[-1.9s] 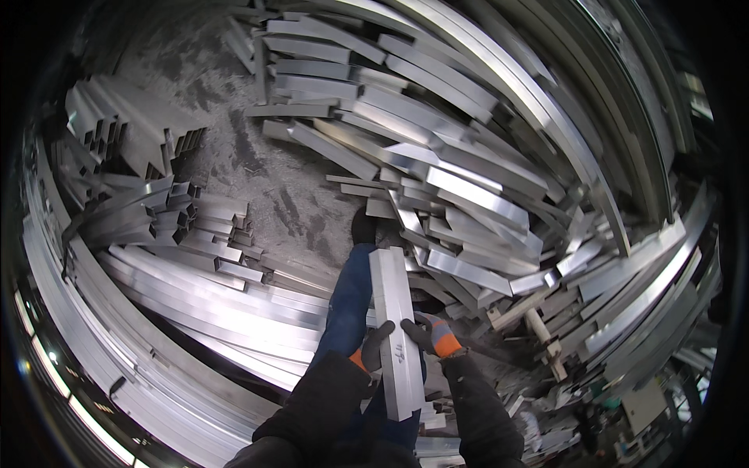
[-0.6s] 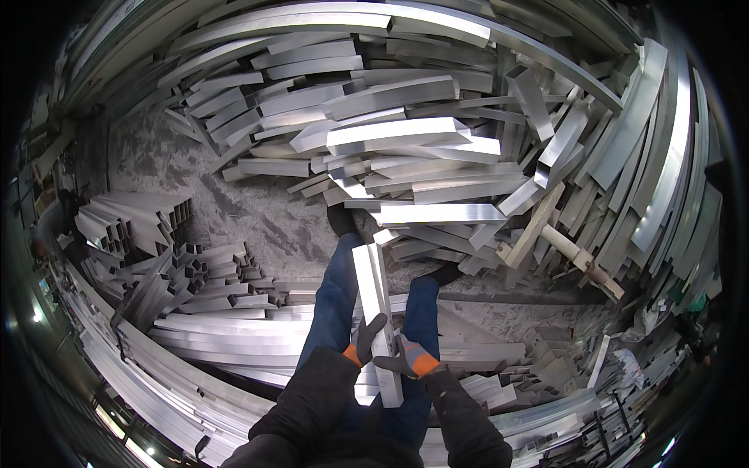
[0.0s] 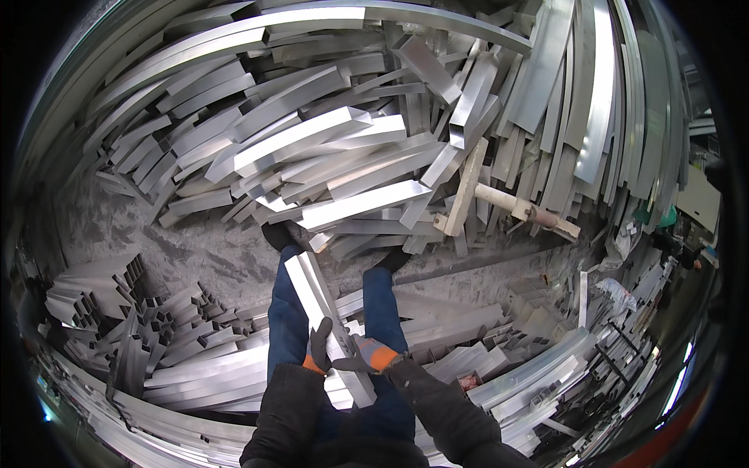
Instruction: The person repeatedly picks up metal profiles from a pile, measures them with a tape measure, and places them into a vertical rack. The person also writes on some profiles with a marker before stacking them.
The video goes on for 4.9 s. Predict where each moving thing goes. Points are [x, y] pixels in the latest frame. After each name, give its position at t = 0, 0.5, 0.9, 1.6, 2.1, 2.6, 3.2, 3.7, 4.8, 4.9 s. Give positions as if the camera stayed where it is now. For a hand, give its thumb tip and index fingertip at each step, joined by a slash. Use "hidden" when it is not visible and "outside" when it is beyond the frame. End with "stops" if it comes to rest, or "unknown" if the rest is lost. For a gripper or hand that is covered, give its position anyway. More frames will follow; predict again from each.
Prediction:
pair of short marked aluminum profiles: [329, 329] [323, 334] [316, 332] [304, 332] [303, 335] [302, 335] [314, 340] [374, 357] [348, 381] [334, 381]
yellow and black tape measure: hidden [398, 295] [377, 250] [381, 282] [381, 285] [373, 255] [368, 277] [393, 333] [411, 370] [400, 371]
medium-length aluminum tube: [376, 228] [376, 228] [376, 228] [393, 260] [392, 262] [383, 236] [396, 236] stops
left hand: [327, 321]/[340, 321] [311, 318]/[335, 323] [305, 320]/[327, 324] [293, 317]/[313, 324] [293, 321]/[313, 329] [291, 324]/[311, 327] [302, 321]/[320, 324] [372, 334]/[380, 338] [347, 357]/[354, 354] [328, 361]/[341, 355]
right hand: [337, 364]/[354, 342] [386, 268]/[389, 271] [380, 229]/[376, 240] [392, 256]/[390, 260] [391, 260]/[389, 264] [386, 233]/[381, 234] [377, 257]/[374, 255] [400, 314]/[402, 310] [426, 351]/[418, 353] [414, 350]/[406, 352]

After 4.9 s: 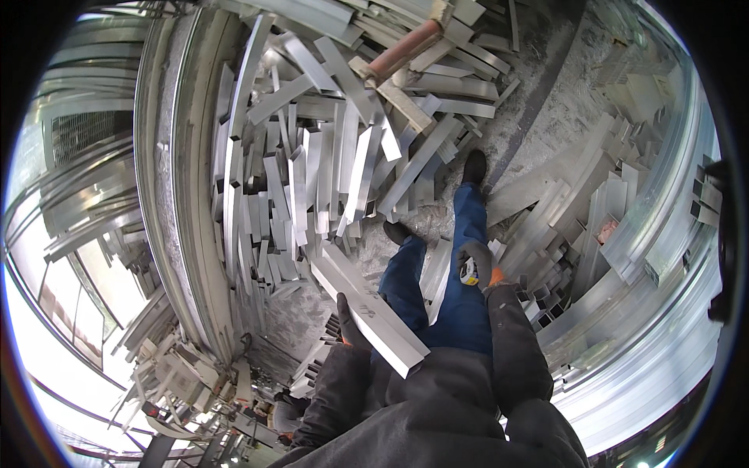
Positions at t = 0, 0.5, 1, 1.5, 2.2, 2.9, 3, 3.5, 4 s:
pair of short marked aluminum profiles: [367, 309] [358, 317] [373, 271] [589, 194] hidden hidden hidden [716, 174] [701, 196]
yellow and black tape measure: [469, 273] [449, 283] [485, 297] [601, 247] [677, 224] [667, 223] [665, 224] [689, 234] [667, 237]
left hand: [338, 296]/[371, 288] [326, 305]/[350, 293] [336, 253]/[369, 240] [590, 151]/[591, 155] unknown
right hand: [468, 246]/[465, 251] [444, 262]/[438, 264] [483, 273]/[480, 267] [617, 217]/[611, 213] [684, 220]/[683, 210] [674, 226]/[672, 214] [675, 231]/[670, 215] [698, 232]/[691, 225] [682, 223]/[674, 226]

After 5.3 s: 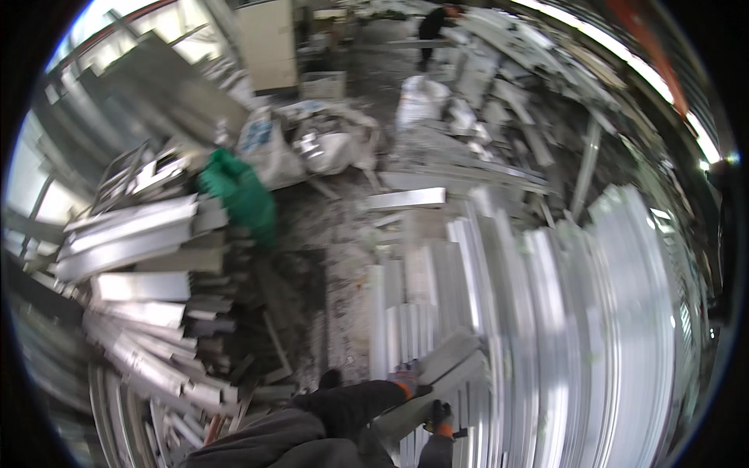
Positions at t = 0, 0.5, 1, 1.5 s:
pair of short marked aluminum profiles: [428, 385] [426, 382] [422, 362] [346, 294]
yellow and black tape measure: [429, 424] [424, 421] [441, 404] [398, 305]
bundle of short gray aluminum profiles: [442, 391] [440, 389] [440, 371] [364, 277]
left hand: [431, 392]/[413, 366] [426, 384]/[407, 357] [414, 363]/[408, 359] [333, 283]/[354, 292]
right hand: [437, 400]/[441, 402] [430, 399]/[437, 398] [437, 394]/[444, 380] [383, 315]/[391, 295]

